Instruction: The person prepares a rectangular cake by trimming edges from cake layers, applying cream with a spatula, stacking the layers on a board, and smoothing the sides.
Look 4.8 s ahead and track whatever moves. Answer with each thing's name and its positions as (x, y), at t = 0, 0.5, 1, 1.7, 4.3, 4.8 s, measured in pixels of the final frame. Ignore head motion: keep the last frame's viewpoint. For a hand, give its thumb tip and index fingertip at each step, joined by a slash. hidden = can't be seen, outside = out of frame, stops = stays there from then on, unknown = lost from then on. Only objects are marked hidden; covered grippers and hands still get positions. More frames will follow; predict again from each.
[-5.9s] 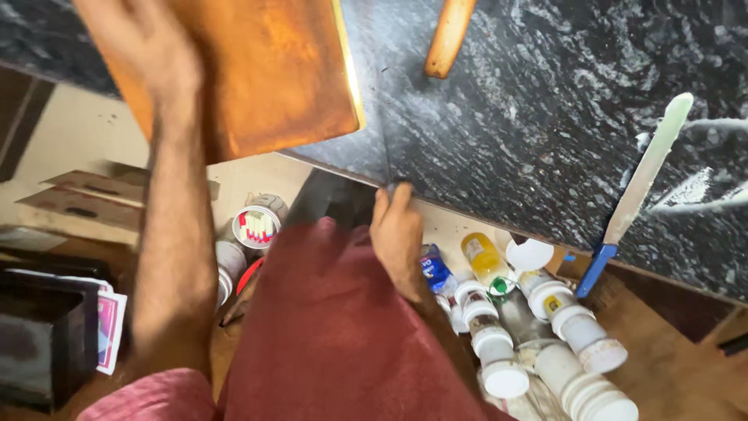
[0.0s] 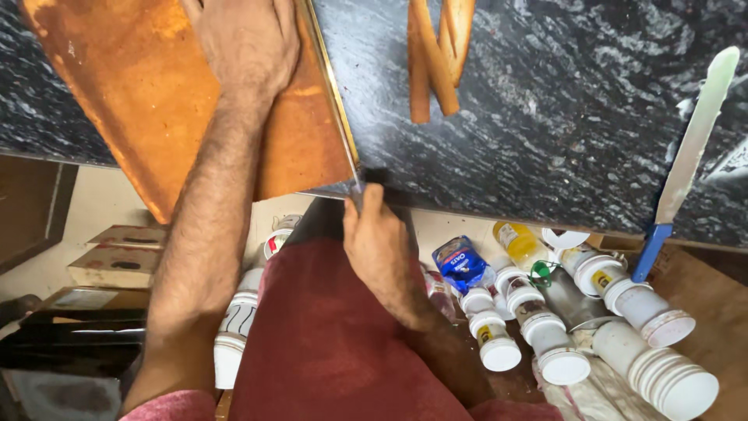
rectangular golden-brown cake layer: hidden hidden (213, 78) (216, 104) hidden hidden
long black-handled knife: (332, 88) (326, 60) (351, 122) (410, 116) (299, 76) (298, 61)
right hand: (350, 200)/(367, 193) (340, 157)/(361, 148) (371, 228)/(390, 211) (399, 215)/(407, 226) (311, 169)/(327, 135) (317, 143)/(327, 115)

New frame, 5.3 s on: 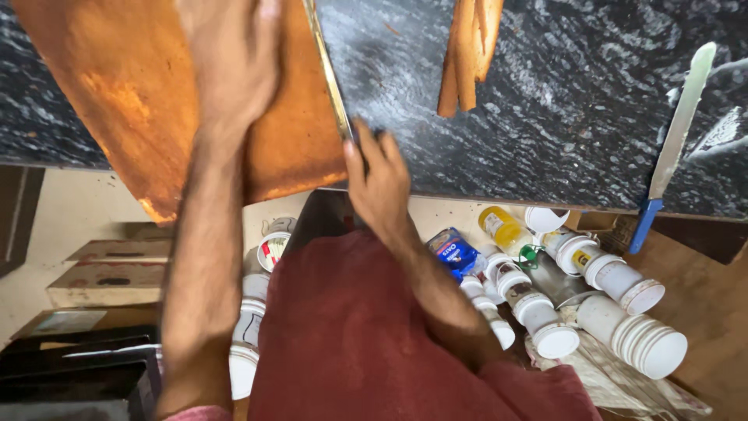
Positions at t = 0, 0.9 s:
rectangular golden-brown cake layer: (187, 70) (235, 109)
long black-handled knife: (326, 58) (422, 89)
left hand: (227, 10)/outside (134, 191)/(184, 165)
right hand: (351, 147)/(358, 121) (427, 202)/(428, 190)

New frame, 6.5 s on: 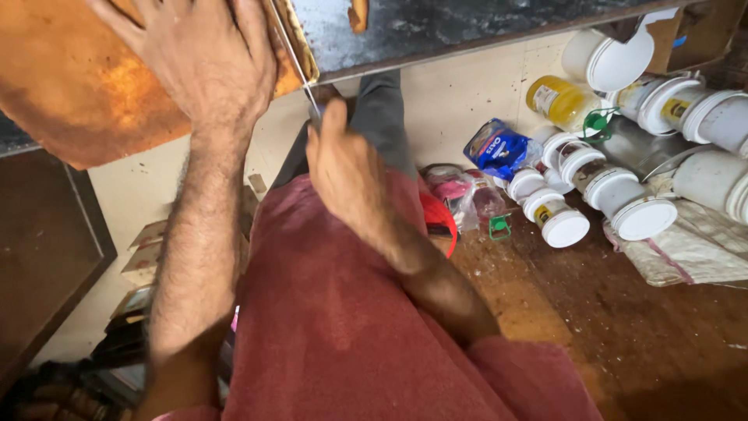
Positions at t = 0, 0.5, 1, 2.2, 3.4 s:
rectangular golden-brown cake layer: hidden (84, 44) (97, 31) outside (62, 66)
long black-handled knife: (284, 29) (337, 31) outside outside outside
right hand: (312, 132)/(333, 123) (350, 131)/(374, 119) (348, 62)/outside outside unknown

